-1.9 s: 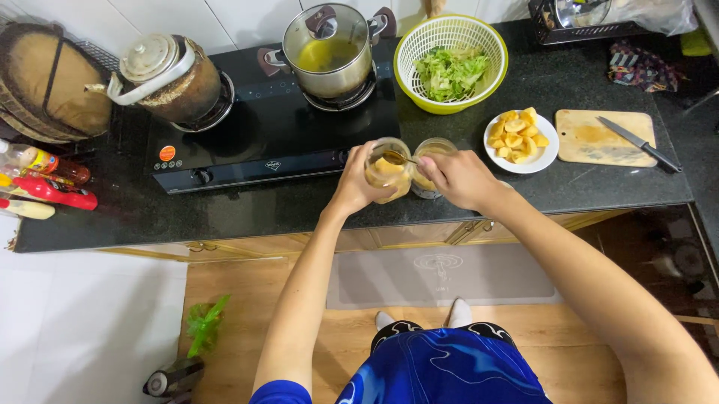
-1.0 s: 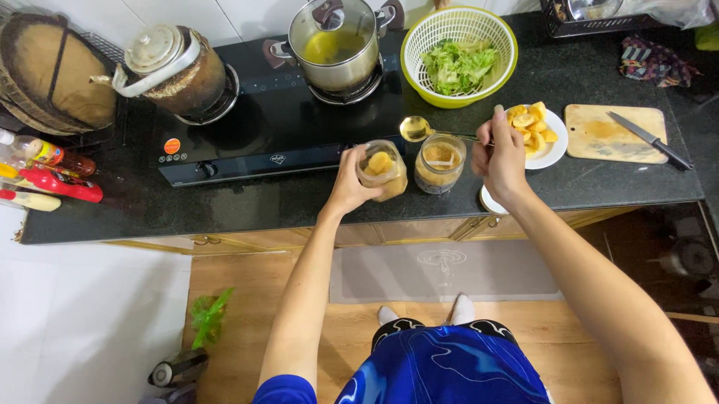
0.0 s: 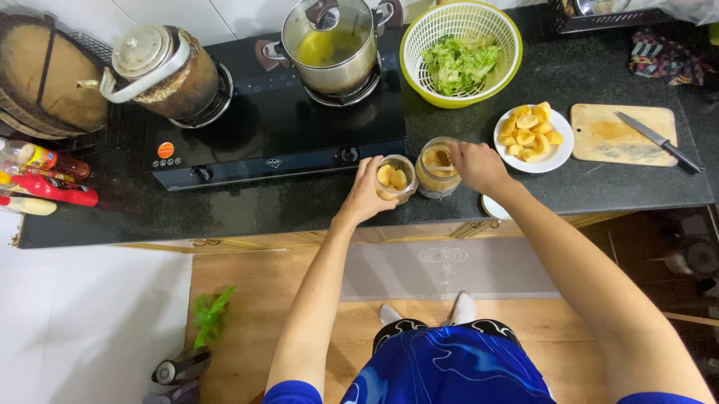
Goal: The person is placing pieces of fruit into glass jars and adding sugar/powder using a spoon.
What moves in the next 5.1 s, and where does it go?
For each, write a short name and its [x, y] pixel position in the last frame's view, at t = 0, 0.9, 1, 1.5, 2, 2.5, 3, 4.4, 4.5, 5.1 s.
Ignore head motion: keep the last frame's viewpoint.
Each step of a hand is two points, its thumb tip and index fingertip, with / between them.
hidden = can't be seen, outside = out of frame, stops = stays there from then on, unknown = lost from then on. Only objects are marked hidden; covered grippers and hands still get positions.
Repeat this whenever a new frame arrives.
small faceted glass jar: [394, 180] [394, 174] [394, 173] [400, 172] [406, 167] [403, 182] [382, 175] [434, 171] [441, 171] [455, 184]
gold spoon with dark green handle: [451, 158] [462, 154] [462, 154] [474, 156] [473, 151] [418, 173] [449, 139] [471, 103] stops
left hand: [397, 204]/[382, 156] [395, 200]/[382, 150] [395, 199]/[380, 149] [403, 201]/[386, 148] [408, 198]/[395, 147] [408, 204]/[393, 151] [389, 200]/[365, 150] [442, 193]/[422, 149] [447, 191]/[428, 148] [466, 201]/[445, 158]
right hand: [450, 146]/[459, 162] [490, 129]/[483, 153] [494, 129]/[487, 153] [512, 131]/[503, 155] [519, 123]/[509, 150] [423, 173]/[432, 177] [500, 108]/[486, 137] [519, 124]/[520, 119] [533, 142]/[536, 134] [509, 162]/[523, 131]

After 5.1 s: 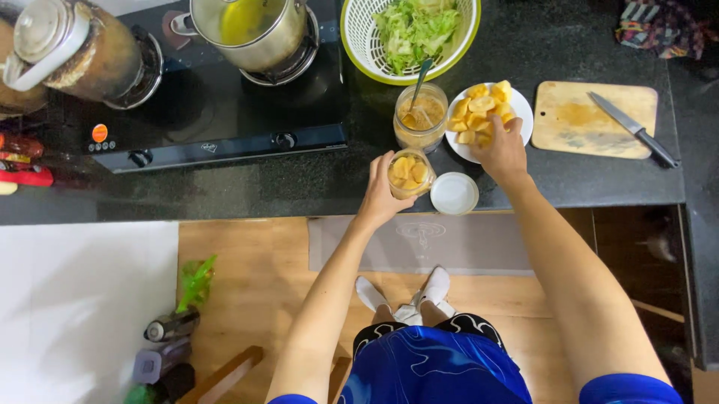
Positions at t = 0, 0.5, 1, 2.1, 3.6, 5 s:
small faceted glass jar: [410, 175] [427, 173] [423, 172] [439, 173] stops
yellow fruit pieces: [483, 137] [489, 128] [505, 139] [445, 173] hidden hidden
yellow fruit pieces: hidden hidden hidden [474, 123] [444, 166] [441, 171]
yellow fruit pieces: hidden hidden hidden hidden [497, 95] [481, 108]
left hand: [414, 198]/[391, 151] [436, 198]/[404, 147] [470, 208]/[475, 202] [443, 198]/[416, 149] [447, 197]/[421, 147] [442, 201]/[415, 150]
right hand: [472, 150]/[489, 115] [475, 138]/[493, 118] [508, 136]/[522, 119] [463, 149]/[475, 115] [445, 180]/[436, 146] [475, 144]/[487, 109]

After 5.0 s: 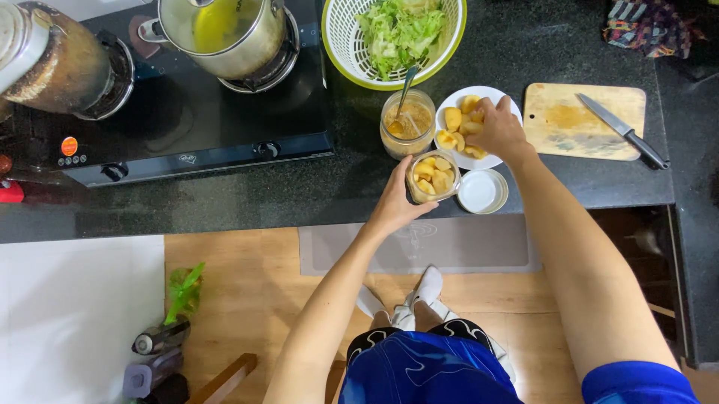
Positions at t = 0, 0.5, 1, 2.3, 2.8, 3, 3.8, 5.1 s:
small faceted glass jar: [433, 178] [435, 176] [433, 175] [387, 177] [372, 172] [371, 168] [375, 165] [382, 167]
gold spoon with dark green handle: [404, 95] [404, 95] [404, 95] [404, 95] [404, 95] [404, 95] [423, 132] [457, 112]
yellow fruit pieces: [473, 108] [485, 111] [435, 173] [384, 181] [366, 176] [362, 171] [355, 165] [369, 172]
left hand: [435, 205]/[407, 154] [437, 205]/[409, 152] [438, 202]/[411, 151] [393, 204]/[367, 163] [379, 198]/[350, 158] [375, 196]/[343, 149] [373, 194]/[352, 142] [389, 200]/[357, 147]
right hand: [468, 144]/[480, 107] [482, 124]/[497, 104] [438, 174]/[434, 156] [564, 132]/[583, 120] [488, 135]/[494, 119] [422, 99]/[443, 81] [420, 133]/[426, 128] [496, 104]/[485, 109]

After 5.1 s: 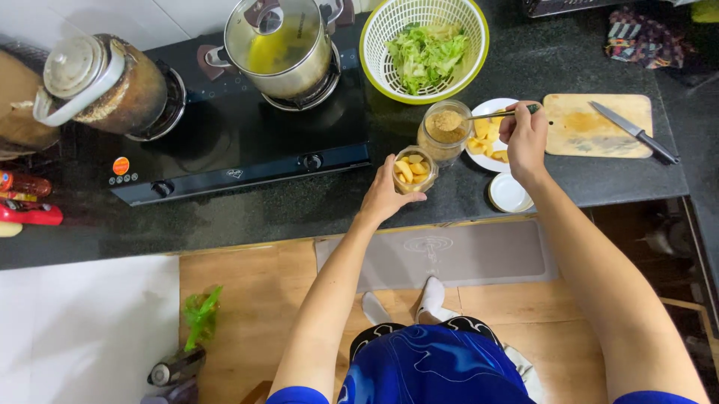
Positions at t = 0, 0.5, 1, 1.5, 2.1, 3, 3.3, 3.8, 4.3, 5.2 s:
gold spoon with dark green handle: [485, 116] [486, 121] [443, 160] [462, 142] [460, 131] [481, 123] [486, 122] [490, 121] [459, 152] [481, 131]
right hand: [522, 105]/[512, 110] [521, 112]/[511, 117] [463, 157]/[461, 157] [498, 135]/[492, 138] [464, 132]/[467, 127] [509, 112]/[502, 119] [522, 113]/[516, 118] [527, 115]/[520, 119] [491, 142]/[484, 148] [517, 125]/[510, 128]

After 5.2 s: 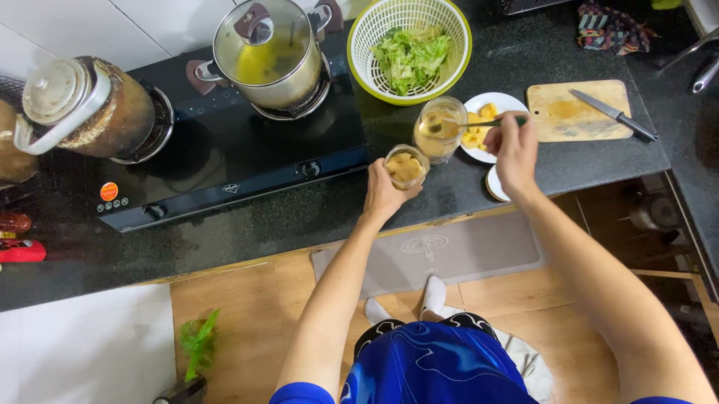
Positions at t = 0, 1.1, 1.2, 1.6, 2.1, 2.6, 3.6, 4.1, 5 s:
small faceted glass jar: [406, 167] [393, 159] [393, 158] [382, 154] [398, 158] stops
gold spoon with dark green handle: [474, 125] [458, 126] [462, 122] [478, 117] [481, 113] [483, 115] [451, 128] [420, 144] [457, 126]
left hand: [422, 188]/[388, 158] [412, 184]/[372, 151] [413, 184]/[365, 146] [448, 158]/[407, 103] [399, 182]/[381, 126] [413, 183]/[378, 130] [407, 182]/[369, 134] [406, 183]/[369, 135] [406, 184]/[374, 139]
right hand: [509, 117]/[502, 120] [476, 109]/[472, 118] [482, 108]/[476, 116] [511, 106]/[503, 112] [517, 105]/[509, 109] [517, 106]/[510, 110] [487, 117]/[479, 121] [434, 148]/[434, 141] [468, 122]/[469, 116]

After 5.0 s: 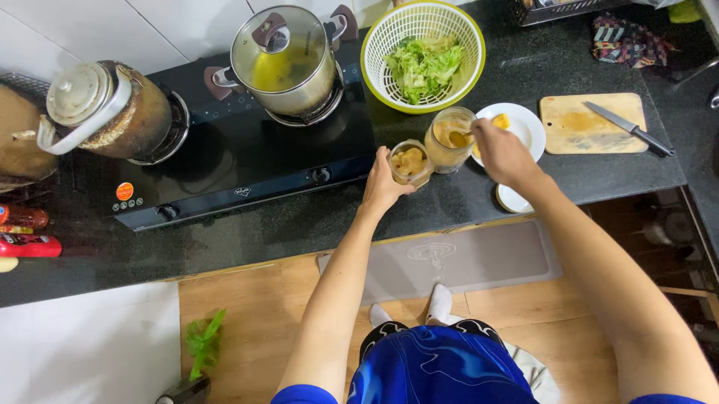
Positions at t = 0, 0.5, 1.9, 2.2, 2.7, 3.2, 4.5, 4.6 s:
small faceted glass jar: [410, 164] [410, 162] [411, 162] [411, 162] [411, 163] [410, 164] [407, 180] [408, 180]
gold spoon with dark green handle: [467, 135] [471, 136] [491, 124] [486, 125] [448, 146] [423, 163] [469, 131] [469, 131]
left hand: [414, 191]/[384, 145] [414, 190]/[384, 146] [414, 190]/[385, 145] [414, 189]/[386, 145] [417, 189]/[389, 147] [416, 190]/[387, 148] [416, 200]/[388, 167] [417, 199]/[388, 167]
right hand: [479, 131]/[480, 125] [481, 126]/[479, 131] [526, 115]/[518, 120] [520, 116]/[512, 121] [474, 135]/[468, 140] [436, 165]/[435, 154] [478, 179]/[480, 178] [473, 185]/[476, 184]

